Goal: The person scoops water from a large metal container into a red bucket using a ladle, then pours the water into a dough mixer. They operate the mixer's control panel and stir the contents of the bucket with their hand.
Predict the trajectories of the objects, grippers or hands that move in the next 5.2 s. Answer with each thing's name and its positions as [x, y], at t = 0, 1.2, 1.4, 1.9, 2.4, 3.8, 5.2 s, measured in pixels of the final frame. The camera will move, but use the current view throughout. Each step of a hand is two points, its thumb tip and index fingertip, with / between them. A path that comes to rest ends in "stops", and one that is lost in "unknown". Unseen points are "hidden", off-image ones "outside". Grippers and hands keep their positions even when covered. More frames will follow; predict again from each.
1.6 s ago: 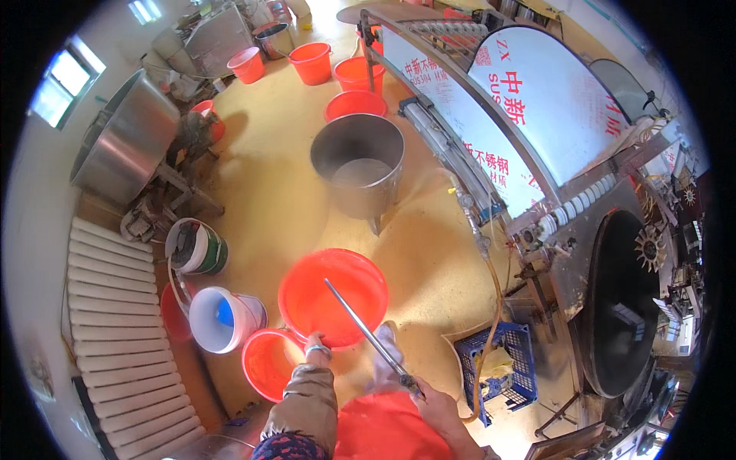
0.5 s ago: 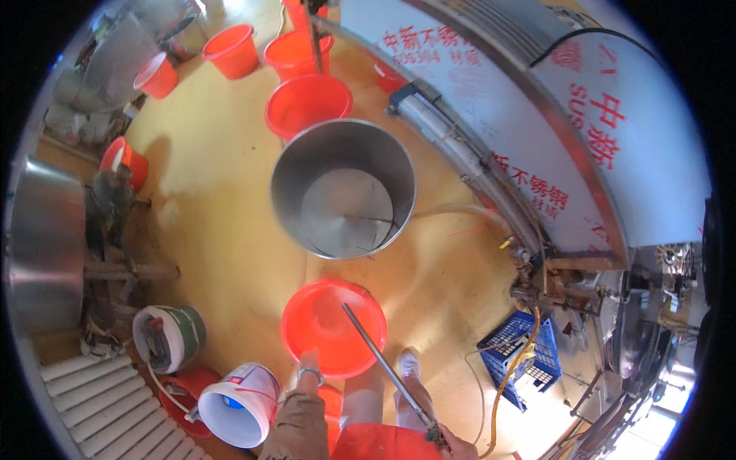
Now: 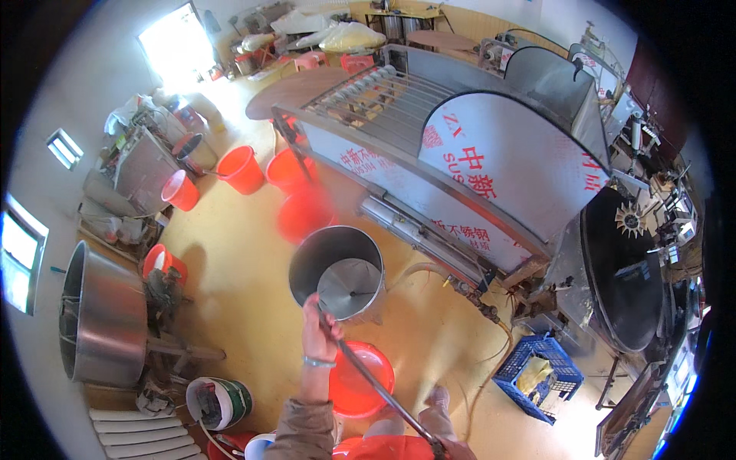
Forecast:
metal pipe nozzle on an orange hose: [379, 385] [478, 336] [474, 330] [479, 321] [466, 300] [555, 290] [561, 279]
left hand: [311, 308]/[317, 301] [387, 404]/[391, 378] [395, 394]/[391, 367] [395, 366]/[393, 356] [382, 309]/[382, 299] [500, 300]/[500, 284] [350, 397]/[353, 399]
right hand: [434, 458]/[433, 438] [489, 324]/[483, 332] [485, 316]/[480, 325] [487, 307]/[481, 315] [498, 318]/[497, 312] [563, 290]/[567, 279] outside

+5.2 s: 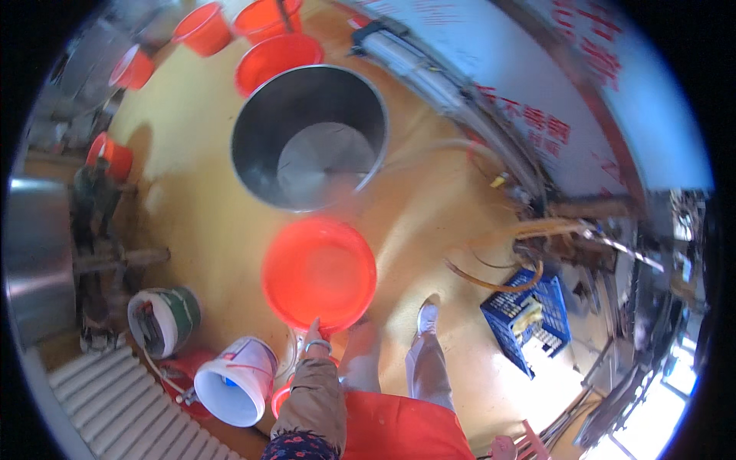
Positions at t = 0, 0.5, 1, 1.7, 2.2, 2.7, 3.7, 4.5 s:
red plastic bucket: [320, 275] [347, 301] [493, 385] outside outside [605, 437] [627, 395] [668, 344]
left hand: [314, 317]/[318, 320] [307, 348]/[303, 336] [453, 391]/[453, 377] [531, 458]/[531, 454] [579, 452]/[580, 449] [608, 422]/[606, 419] [623, 392]/[621, 387] [662, 349]/[660, 346]
right hand: [498, 440]/[500, 436] [476, 457]/[476, 452] outside outside outside unknown

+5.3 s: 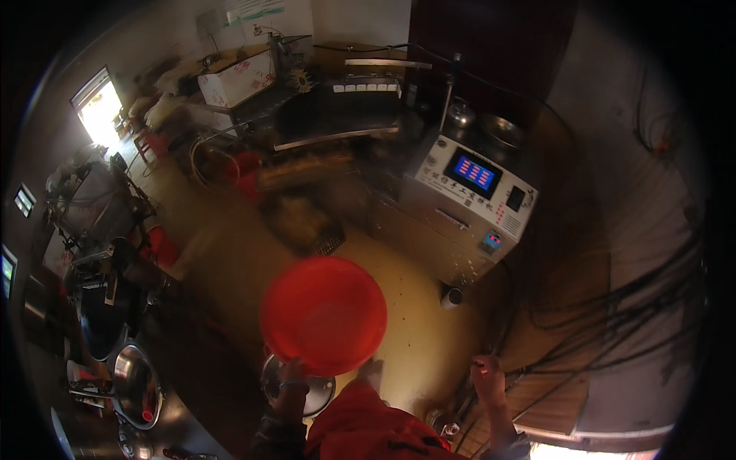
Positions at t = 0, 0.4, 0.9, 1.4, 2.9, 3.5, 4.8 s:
red plastic bucket: [324, 316] [276, 283] [225, 252] [200, 230] [210, 196] [218, 193] [218, 193]
left hand: [302, 360]/[300, 359] [270, 318]/[269, 320] [227, 284]/[227, 286] [197, 249]/[196, 253] [206, 209]/[206, 209] [177, 183]/[180, 186] [193, 161]/[194, 162]
right hand: [477, 368]/[479, 361] [463, 306]/[463, 303] [355, 181]/[352, 179] [255, 156]/[256, 155] [207, 167]/[211, 168] [193, 143]/[195, 144] [197, 137]/[202, 138]

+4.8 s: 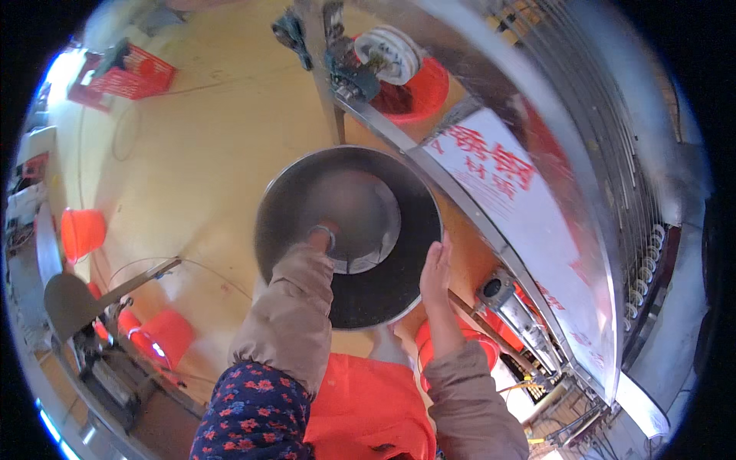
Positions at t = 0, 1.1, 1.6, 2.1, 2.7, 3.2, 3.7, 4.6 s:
left hand: [340, 221]/[342, 226] [402, 253]/[399, 251] [343, 228]/[336, 227] [392, 221]/[406, 217] [420, 287]/[417, 280] [389, 313]/[392, 304] [368, 329]/[371, 320] [391, 303]/[390, 293]
right hand: [436, 240]/[444, 229] [444, 243]/[442, 234] [440, 247]/[442, 240] [440, 248]/[439, 241] [439, 244]/[431, 236] [441, 247]/[433, 241] stops

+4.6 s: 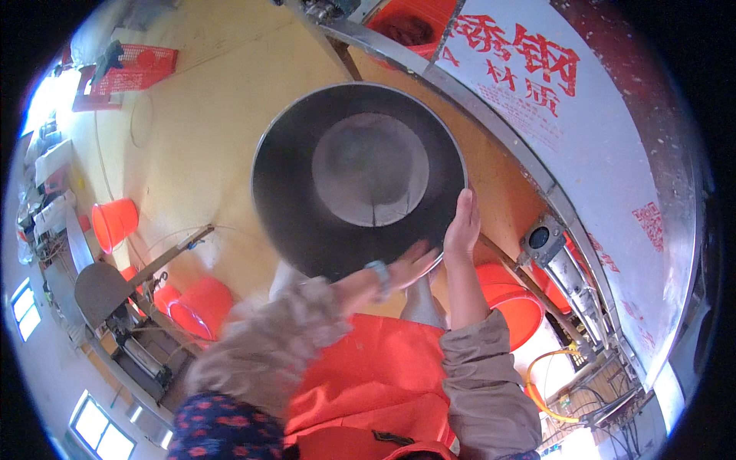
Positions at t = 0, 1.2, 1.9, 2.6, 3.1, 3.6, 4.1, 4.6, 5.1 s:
left hand: [423, 254]/[424, 242] [317, 118]/[339, 115] [351, 254]/[336, 244] [348, 145]/[352, 132] [378, 130]/[377, 124] [384, 148]/[382, 143] [421, 159]/[431, 158] [337, 282]/[332, 263] [392, 279]/[393, 270]
right hand: [469, 192]/[462, 181] [457, 192]/[459, 186] [445, 196]/[452, 191] [442, 201]/[448, 195] [445, 200]/[451, 198] [448, 200]/[453, 194] [452, 192]/[454, 187] stops

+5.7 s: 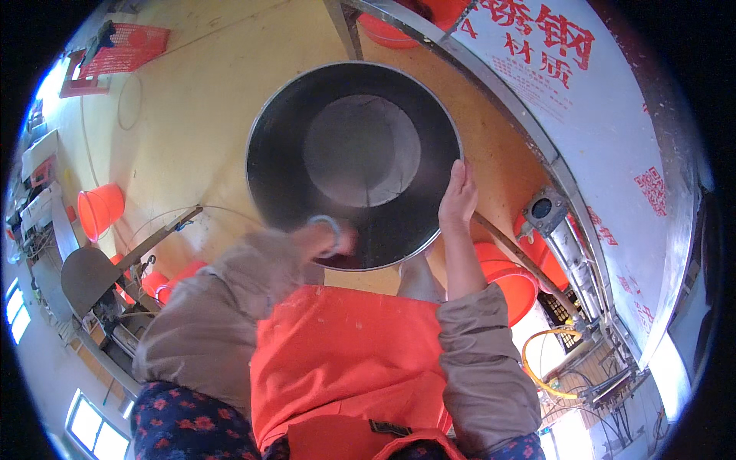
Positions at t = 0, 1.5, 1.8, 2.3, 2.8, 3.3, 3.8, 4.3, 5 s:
left hand: [372, 253]/[367, 252] [397, 259]/[395, 256] [410, 239]/[408, 243] [411, 240]/[408, 242] [419, 234]/[415, 234] [445, 213]/[443, 214] [450, 209]/[445, 212] [377, 146]/[366, 142] [441, 209]/[432, 203]
right hand: [459, 162]/[458, 154] [463, 162]/[460, 157] [463, 163]/[459, 159] [464, 164]/[458, 160] [466, 165]/[458, 162] [479, 173]/[466, 166] [478, 174]/[461, 164] [473, 176]/[470, 173] [470, 172]/[445, 165]

